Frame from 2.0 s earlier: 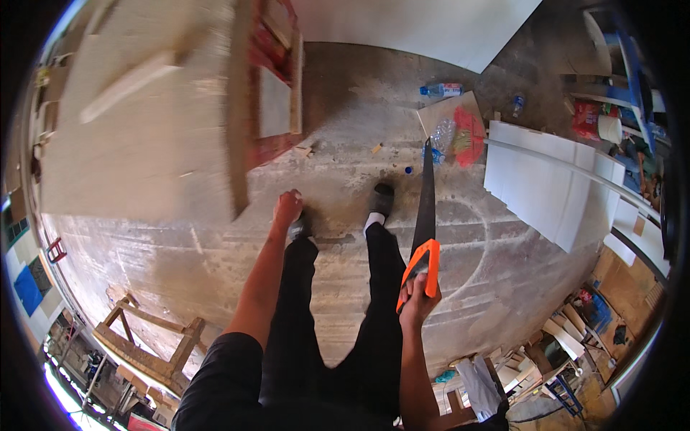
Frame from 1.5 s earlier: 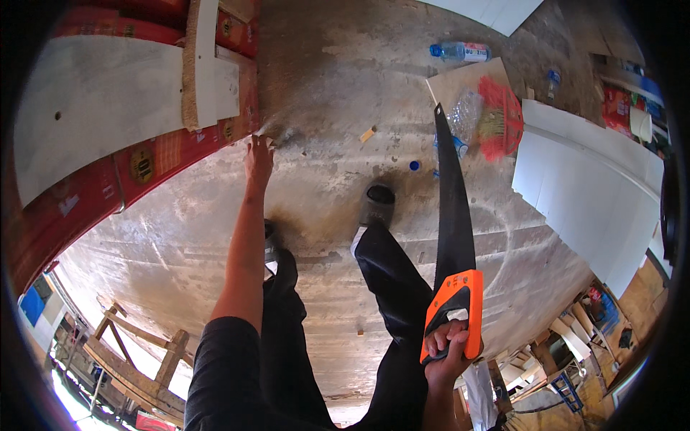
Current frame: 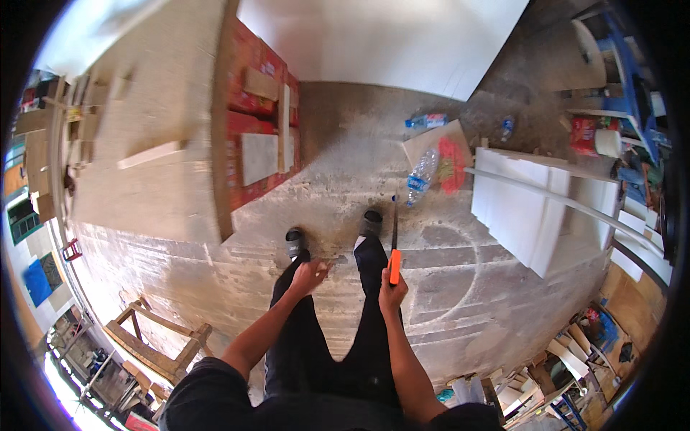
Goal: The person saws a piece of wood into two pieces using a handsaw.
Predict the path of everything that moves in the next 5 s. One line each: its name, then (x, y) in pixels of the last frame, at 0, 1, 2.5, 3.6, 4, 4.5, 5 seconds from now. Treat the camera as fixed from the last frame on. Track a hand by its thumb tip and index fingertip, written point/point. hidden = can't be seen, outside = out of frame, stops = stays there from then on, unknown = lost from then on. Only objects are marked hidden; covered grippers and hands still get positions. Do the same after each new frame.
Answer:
handsaw with orange handle: (395, 250) (332, 214) (271, 131) (279, 139) (272, 138) stops
long wooden strip: (151, 155) (151, 155) (186, 149) (198, 153) (194, 151) stops
small wooden block: (327, 265) (110, 122) (105, 107) (105, 107) (117, 111) (119, 111) (125, 107)
left hand: (328, 265)/(326, 262) (137, 112)/(135, 112) (220, 151)/(221, 142) (136, 110)/(131, 106) (142, 103)/(132, 104) (142, 101)/(140, 107) (147, 103)/(144, 98)
right hand: (386, 268)/(387, 276) (338, 223)/(337, 239) (250, 142)/(263, 142) (261, 146)/(272, 143) (254, 148)/(266, 147) stops

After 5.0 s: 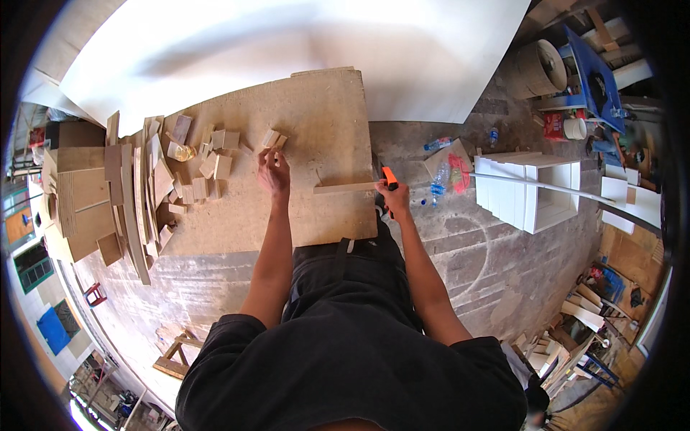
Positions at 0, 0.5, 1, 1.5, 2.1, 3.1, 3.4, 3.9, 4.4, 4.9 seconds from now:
handsaw with orange handle: (386, 176) (382, 176) (385, 179) (387, 176) (386, 177) (389, 172) (392, 166) (379, 153) (372, 157) (384, 168)
small wooden block: (268, 156) (334, 175) (370, 182) (373, 182) (372, 182) (372, 183) (378, 174) (360, 165) (356, 170) (345, 171)
left hand: (278, 152)/(273, 148) (336, 178)/(336, 171) (364, 190)/(367, 182) (363, 189)/(365, 182) (359, 185)/(362, 182) (360, 187)/(359, 183) (362, 187)/(359, 183) (360, 187)/(354, 173) (360, 188)/(354, 162) (363, 187)/(357, 168)
right hand: (375, 183)/(379, 182) (372, 183)/(376, 184) (376, 190)/(378, 184) (378, 184)/(378, 184) (378, 184)/(378, 184) (377, 184)/(381, 183) (384, 172)/(385, 174) (366, 167)/(373, 166) (359, 175)/(371, 171) (371, 185)/(381, 174)

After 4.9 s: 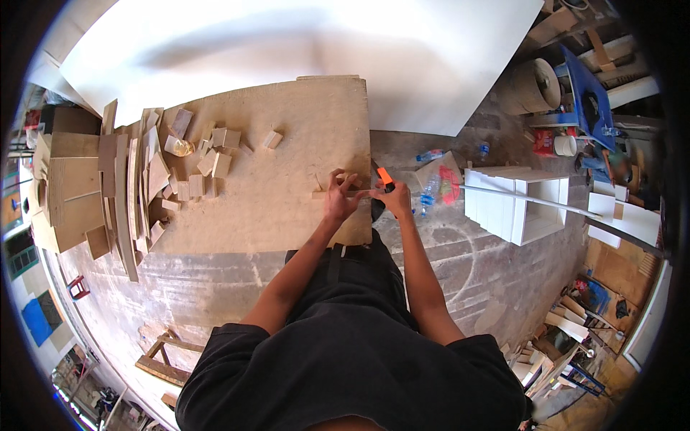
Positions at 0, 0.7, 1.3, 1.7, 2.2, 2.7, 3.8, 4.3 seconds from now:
small wooden block: (346, 177) (280, 151) stops
left hand: (362, 194)/(357, 174) (290, 154)/(283, 144) (363, 196)/(360, 190) (360, 195)/(356, 188) (358, 174)/(352, 155) stops
right hand: (370, 192)/(379, 182) (368, 197)/(377, 193) (379, 194)/(383, 192) (375, 194)/(380, 193) (375, 193)/(380, 191) (376, 193)/(381, 189) (374, 195)/(378, 193) (385, 191)/(392, 193)

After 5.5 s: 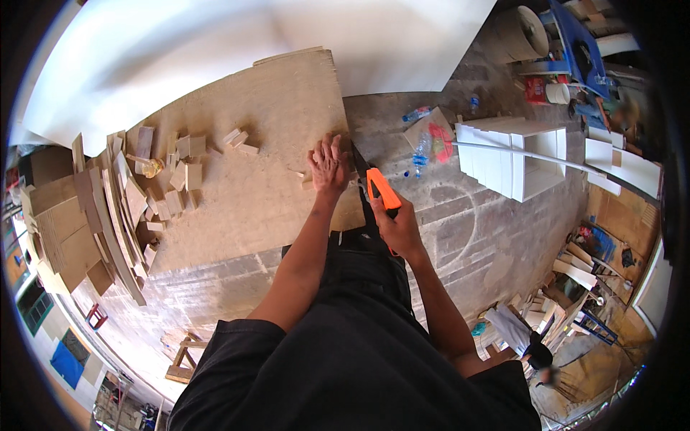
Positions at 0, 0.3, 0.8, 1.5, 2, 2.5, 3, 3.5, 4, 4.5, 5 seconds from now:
right hand: (372, 201)/(375, 205) (370, 201)/(373, 202) (370, 202)/(374, 205) (370, 200)/(371, 203) (374, 198)/(375, 206) (377, 202)/(378, 213) (372, 189)/(375, 201) (376, 192)/(381, 204) (378, 190)/(383, 205) (381, 195)/(386, 209) (383, 207)/(386, 218)

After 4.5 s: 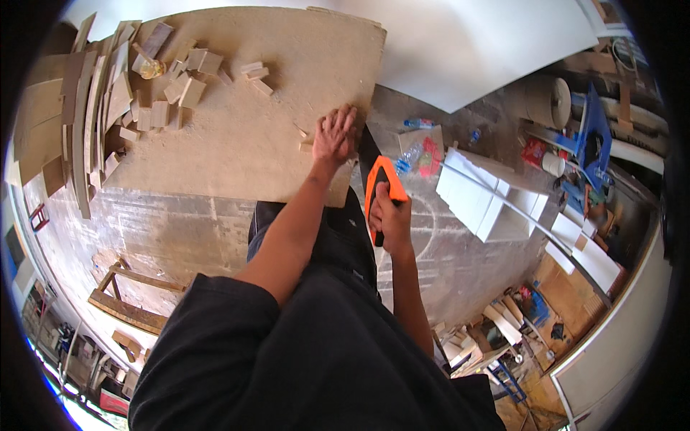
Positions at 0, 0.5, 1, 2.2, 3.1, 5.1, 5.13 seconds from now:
handsaw with orange handle: (377, 168) (376, 179) (377, 181) (372, 191) (363, 200) (366, 194) (366, 194)
right hand: (380, 186)/(379, 201) (377, 198)/(375, 210) (376, 202)/(374, 213) (367, 216)/(366, 227) (352, 230)/(349, 239) (357, 225)/(355, 234) (358, 225)/(357, 234)

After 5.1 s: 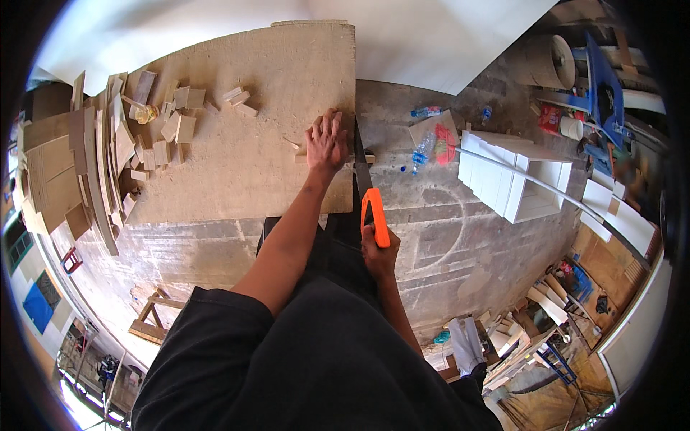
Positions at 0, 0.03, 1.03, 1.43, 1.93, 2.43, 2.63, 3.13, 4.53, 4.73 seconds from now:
handsaw with orange handle: (369, 194) (369, 193) (373, 151) (372, 151) (371, 149) (365, 155) (365, 158) (366, 162) (392, 147) (388, 156)
short wooden offcut: hidden hidden (359, 160) (360, 161) (362, 156) (360, 159) (361, 161) (363, 164) (393, 162) (383, 163)
left hand: (344, 133)/(339, 112) (344, 133)/(339, 112) (343, 135)/(338, 114) (344, 134)/(338, 114) (345, 131)/(339, 110) (344, 134)/(338, 114) (344, 134)/(338, 114) (344, 134)/(339, 114) (382, 177)/(380, 161) (380, 174)/(378, 162)
right hand: (363, 226)/(364, 236) (365, 227)/(366, 236) (368, 155)/(368, 159) (368, 155)/(368, 158) (370, 150)/(367, 153) (369, 155)/(362, 158) (369, 157)/(363, 162) (372, 162)/(364, 166) (411, 161)/(392, 157) (396, 171)/(382, 166)

